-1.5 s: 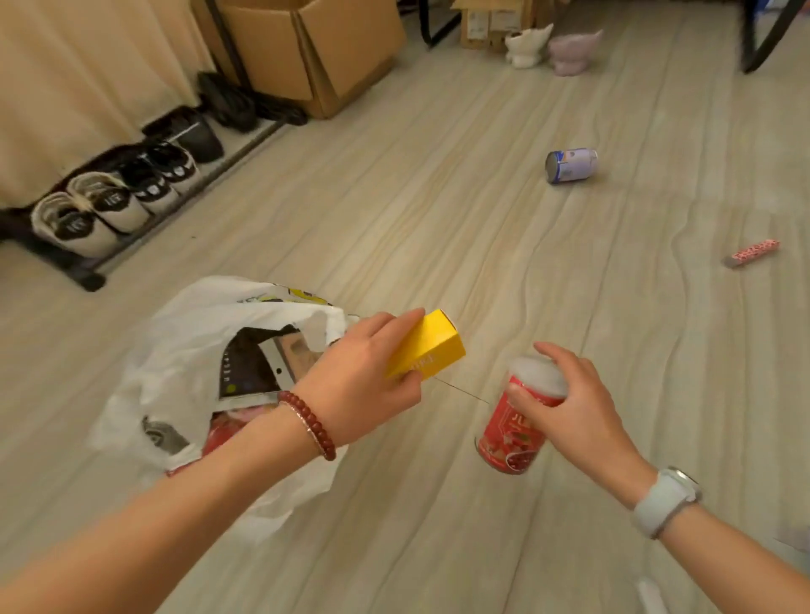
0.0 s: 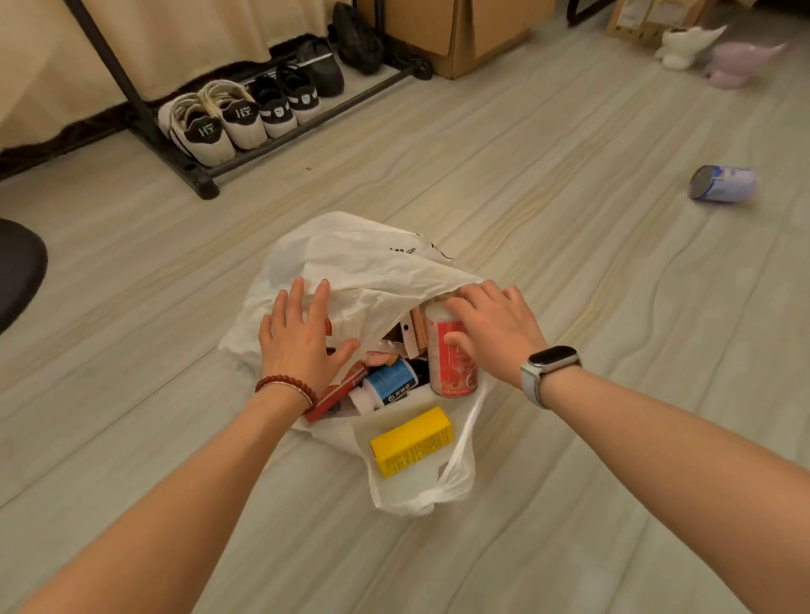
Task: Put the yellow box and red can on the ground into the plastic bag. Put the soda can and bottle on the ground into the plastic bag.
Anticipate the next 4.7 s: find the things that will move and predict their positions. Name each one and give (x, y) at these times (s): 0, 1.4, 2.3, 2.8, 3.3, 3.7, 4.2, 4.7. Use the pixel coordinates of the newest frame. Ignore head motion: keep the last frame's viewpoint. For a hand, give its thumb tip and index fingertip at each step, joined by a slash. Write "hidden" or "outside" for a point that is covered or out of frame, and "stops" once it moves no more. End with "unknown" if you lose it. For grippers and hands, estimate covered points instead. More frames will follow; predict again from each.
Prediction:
white plastic bag: (367, 348) (404, 335) (461, 361) (441, 348) (467, 342) (427, 300) (422, 340) (391, 336)
red can with white lid: (451, 352) (489, 379) stops
left hand: (357, 333)/(320, 273) (324, 272)/(312, 278) (452, 302)/(430, 247) (432, 476)/(444, 445) (434, 437)/(464, 426) (322, 227)/(326, 233) (399, 403)/(387, 415) (791, 538)/(801, 508)
right hand: (442, 329)/(442, 295) (561, 351)/(550, 340) (615, 362)/(644, 305) (623, 413)/(623, 366) (700, 336)/(683, 349) (792, 108)/(740, 125) (639, 359)/(627, 354) (801, 405)/(782, 364)

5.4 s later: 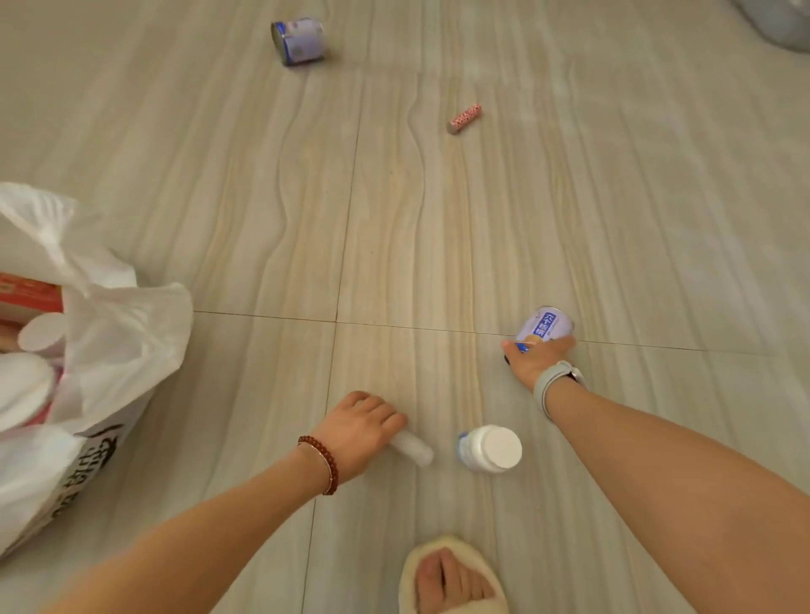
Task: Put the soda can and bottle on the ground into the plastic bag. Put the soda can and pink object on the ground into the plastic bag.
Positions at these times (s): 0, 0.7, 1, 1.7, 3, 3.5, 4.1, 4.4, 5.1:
lavender soda can: (540, 333) (202, 371) outside outside stops
white bottle with blue label: (490, 449) (490, 449) (490, 449) (490, 449) outside outside stops
slim white tube: (405, 443) hidden hidden outside outside hidden hidden hidden hidden
left hand: (378, 446)/(398, 433) (3, 427)/outside outside (192, 439)/(208, 395) outside outside unknown
right hand: (508, 343)/(563, 340) (240, 420)/(210, 310) outside/(4, 295) (259, 350)/(254, 344) outside outside unknown

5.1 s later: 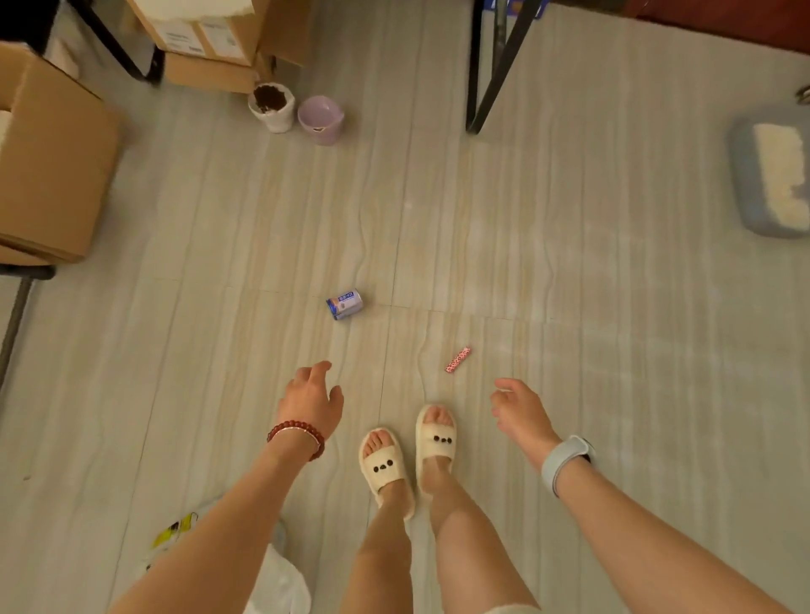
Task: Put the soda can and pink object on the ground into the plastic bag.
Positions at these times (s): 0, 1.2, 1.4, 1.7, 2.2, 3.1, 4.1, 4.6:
lavender soda can: (344, 305) (353, 299) (358, 293) (367, 303) (354, 299) (118, 547) outside outside
pink leopard-print stick: (458, 360) (449, 353) (421, 315) (405, 291) (402, 293) (212, 362) outside outside
left hand: (334, 384)/(325, 360) (353, 310)/(347, 289) (353, 295)/(349, 276) (371, 315)/(358, 284) (357, 310)/(346, 289) (146, 506)/(97, 540) outside outside
right hand: (494, 393)/(491, 380) (442, 346)/(444, 354) (417, 310)/(418, 314) (401, 286)/(402, 290) (397, 292)/(399, 295) (200, 373)/(195, 372) outside outside/(127, 611)

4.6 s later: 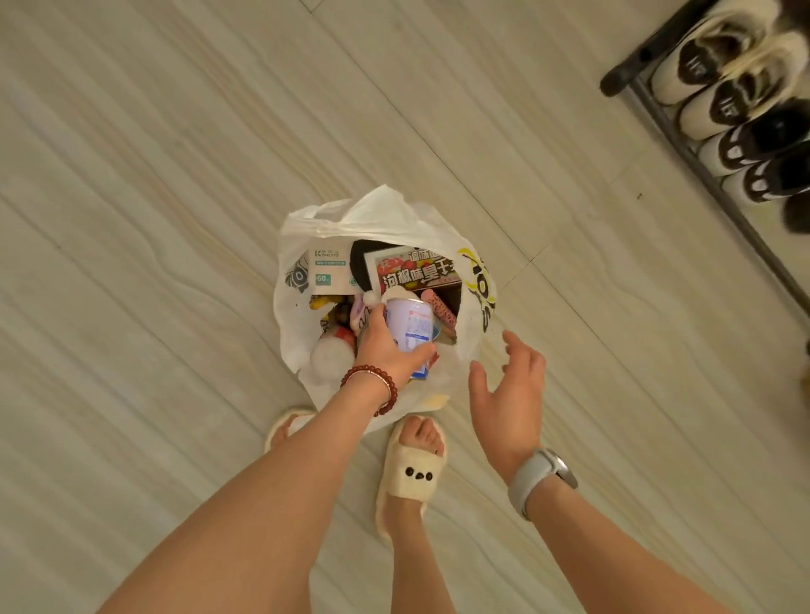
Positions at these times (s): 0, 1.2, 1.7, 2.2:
white plastic bag: (380, 304) (413, 314) (411, 326) (377, 323)
lavender soda can: (410, 333) hidden (464, 352) (464, 352)
left hand: (431, 345)/(389, 303) (364, 271)/(356, 267) (321, 277)/(310, 282) (334, 440)/(336, 436)
right hand: (472, 361)/(498, 330) (392, 389)/(409, 347) (403, 423)/(412, 423) (408, 359)/(387, 371)

